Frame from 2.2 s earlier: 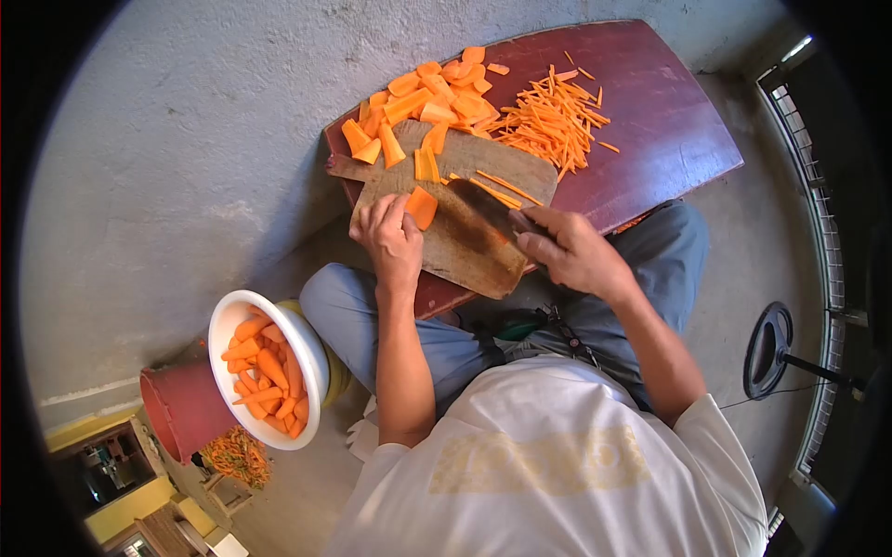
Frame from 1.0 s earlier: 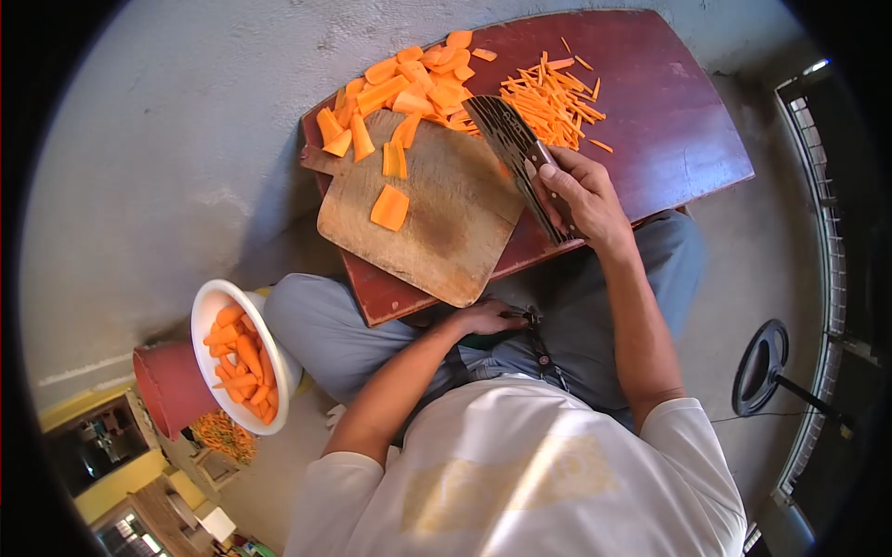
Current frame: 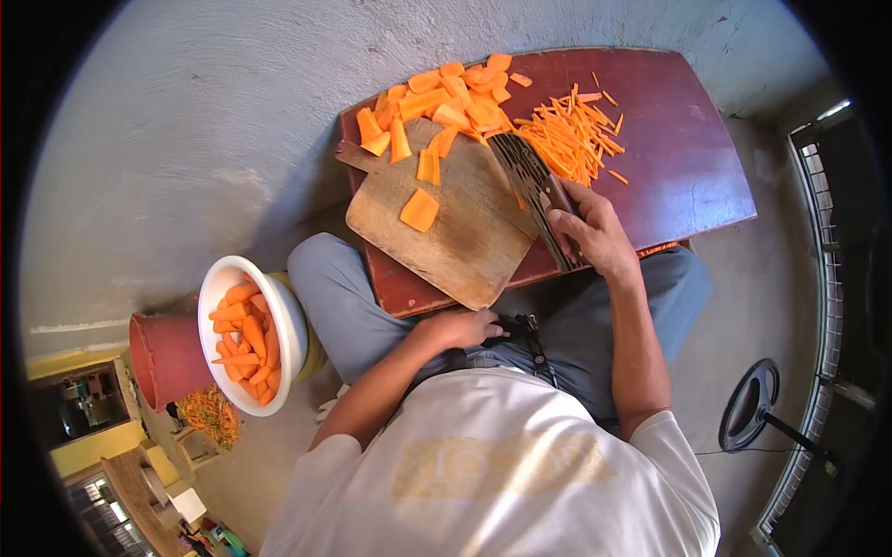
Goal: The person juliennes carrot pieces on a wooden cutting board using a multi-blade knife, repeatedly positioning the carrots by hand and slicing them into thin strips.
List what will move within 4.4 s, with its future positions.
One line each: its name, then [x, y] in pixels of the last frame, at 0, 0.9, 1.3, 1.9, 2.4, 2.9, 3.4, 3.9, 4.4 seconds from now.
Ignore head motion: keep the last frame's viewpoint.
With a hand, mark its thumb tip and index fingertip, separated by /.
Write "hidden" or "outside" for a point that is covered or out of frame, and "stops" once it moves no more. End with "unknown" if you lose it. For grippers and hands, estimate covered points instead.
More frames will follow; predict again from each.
cleaver knife with dark patterned blade: [532, 184] [481, 204] [475, 203] [496, 218] [536, 188] [489, 240] [488, 237] [478, 230] [471, 224]
wide flat carrot slice: [420, 210] [447, 204] [458, 210] [456, 222] [453, 225] [461, 220] stops
left hand: [502, 333]/[491, 329] [459, 230]/[448, 203] [472, 237]/[462, 217] [456, 230]/[451, 210] [453, 245]/[453, 220] [465, 238]/[469, 218] stops
right hand: [548, 214]/[540, 187] [499, 241]/[499, 214] [493, 244]/[495, 211] [516, 258]/[514, 237] [555, 223]/[555, 201] [501, 284]/[507, 246] [502, 280]/[505, 247] [495, 272]/[497, 239] [491, 269]/[492, 243]

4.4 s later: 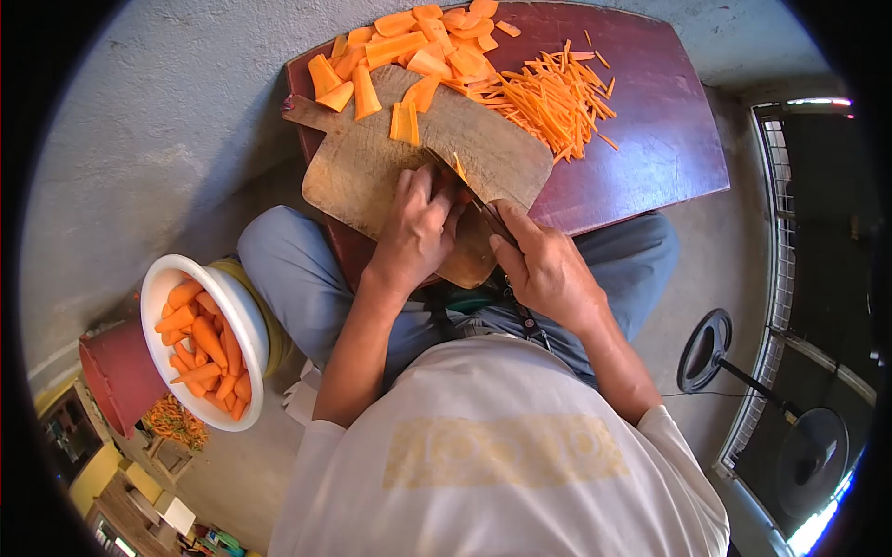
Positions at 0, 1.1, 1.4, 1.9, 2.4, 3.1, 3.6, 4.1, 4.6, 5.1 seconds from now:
cleaver knife with dark patterned blade: [472, 198] [461, 199] [455, 201] [454, 216] [450, 224] [445, 218] [446, 229] [474, 212] [472, 209] [576, 121]
left hand: [455, 205]/[461, 185] [448, 209]/[451, 187] [441, 213]/[452, 190] [435, 224]/[444, 202] [429, 226]/[443, 203] [425, 229]/[435, 208] [421, 230]/[427, 214] [401, 200]/[400, 193] [375, 203]/[373, 177] [482, 182]/[478, 162]
right hand: [499, 250]/[498, 220] [490, 250]/[491, 219] [483, 256]/[479, 217] [483, 271]/[479, 229] [475, 266]/[474, 230] [477, 269]/[473, 235] [479, 277]/[475, 243] [516, 232]/[507, 210] [513, 244]/[497, 209] [589, 155]/[588, 123]

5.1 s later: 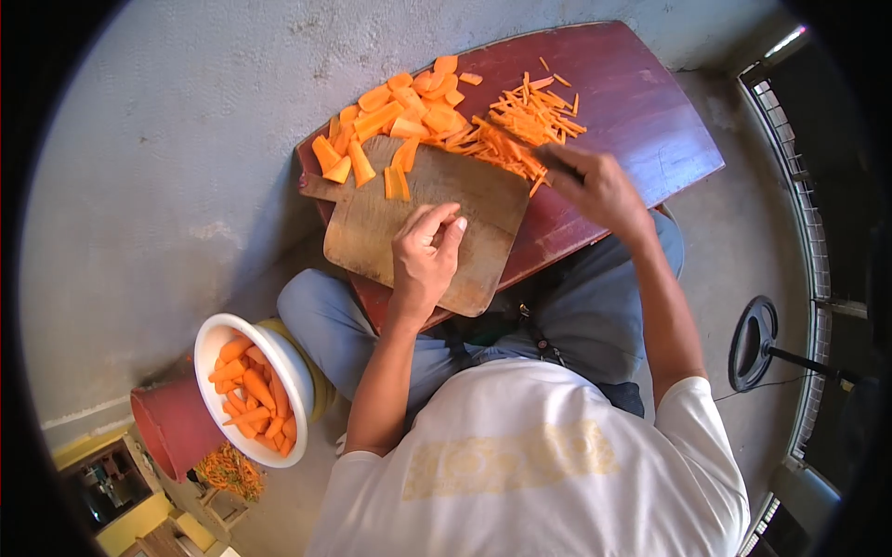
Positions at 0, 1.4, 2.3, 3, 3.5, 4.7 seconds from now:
cleaver knife with dark patterned blade: [530, 148] [494, 211] [462, 257] [447, 246] [438, 243] [434, 261]
narrow ridged carrot slice: [396, 184] [400, 174] [430, 240] [429, 239] [429, 238] [428, 247]
left hand: [460, 222]/[455, 206] [413, 184]/[398, 158] [432, 259]/[438, 236] [434, 252]/[443, 233] [432, 256]/[440, 234] [429, 256]/[431, 240]
right hand: [549, 175]/[542, 146] [518, 246]/[512, 214] [493, 304]/[489, 267] [476, 285]/[468, 252] [469, 284]/[463, 256] [461, 295]/[455, 266]

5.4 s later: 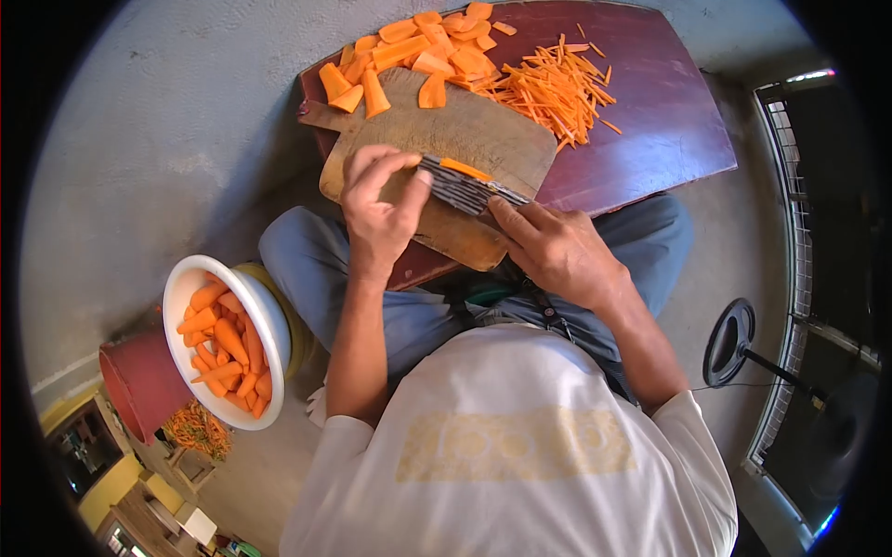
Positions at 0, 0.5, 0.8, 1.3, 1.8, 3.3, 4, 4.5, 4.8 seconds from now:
cleaver knife with dark patterned blade: [467, 188] [472, 192] [515, 149] [509, 150] [489, 182] [446, 181] [447, 194] stops
flat carrot slice: [432, 91] [432, 91] [432, 91] [445, 111] [442, 170] [429, 178] [434, 183] stops
left hand: [426, 180]/[416, 158] [453, 118]/[446, 90] [431, 115]/[419, 91] [439, 126]/[437, 117] [433, 178]/[427, 162] [425, 204]/[443, 175] [427, 200]/[437, 177] [426, 206]/[437, 175] [428, 210]/[434, 181]
right hand: [515, 242]/[499, 202] [520, 257]/[507, 213] [550, 178]/[543, 156] [534, 189]/[533, 160] [519, 226]/[513, 194] [474, 229]/[470, 191] [473, 234]/[468, 197] [470, 231]/[471, 203] [468, 232]/[466, 197]

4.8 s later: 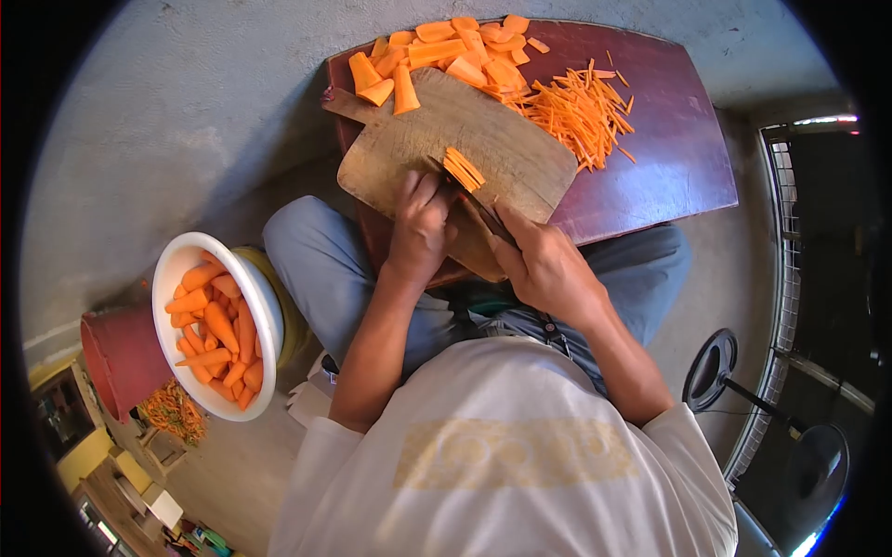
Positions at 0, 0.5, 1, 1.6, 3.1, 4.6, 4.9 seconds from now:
cleaver knife with dark patterned blade: [471, 203] [472, 191] [556, 146] [536, 170] [505, 186] [509, 207] [507, 206]
tapered carrot piece: [404, 91] [404, 91] [404, 91] [424, 96] [486, 190] [492, 199] [491, 199]
left hand: [446, 215]/[458, 187] [444, 208]/[458, 185] [427, 165]/[423, 156] [437, 114]/[420, 106] [482, 204]/[497, 192] [480, 205]/[492, 195] [479, 207]/[489, 196]
right hand: [494, 243]/[493, 209] [497, 233]/[496, 204] [577, 174]/[573, 159] [556, 215]/[551, 189] [523, 231]/[525, 202] [524, 249]/[532, 229] [524, 247]/[524, 219]

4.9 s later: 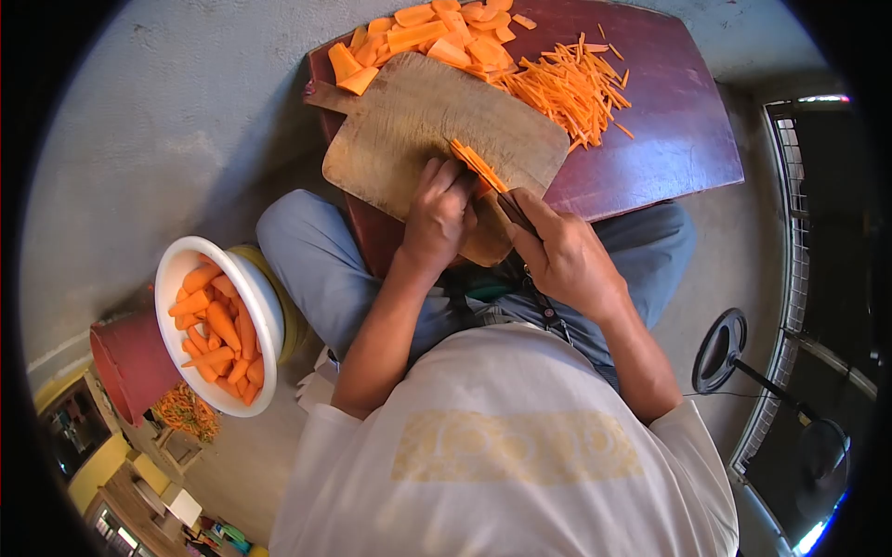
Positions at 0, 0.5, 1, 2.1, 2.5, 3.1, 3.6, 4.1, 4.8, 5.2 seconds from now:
cleaver knife with dark patterned blade: [493, 189] [485, 176] [486, 185] [479, 180] [481, 182] [482, 192] [485, 187] [569, 103] [588, 90] [595, 118]
left hand: [467, 192]/[476, 180] [465, 193]/[478, 178] [467, 196]/[479, 179] [467, 203]/[475, 191] [472, 203]/[476, 194] [470, 207]/[475, 197] [456, 204]/[454, 205] [442, 178]/[441, 182] [546, 59]/[532, 36] [572, 58]/[572, 38]
right hand: [513, 231]/[512, 202] [506, 219]/[511, 198] [505, 233]/[512, 212] [502, 228]/[512, 213] [507, 234]/[512, 216] [510, 244]/[515, 221] [512, 237]/[510, 207] [588, 126]/[581, 122] [598, 156]/[606, 118] [598, 165]/[596, 129]

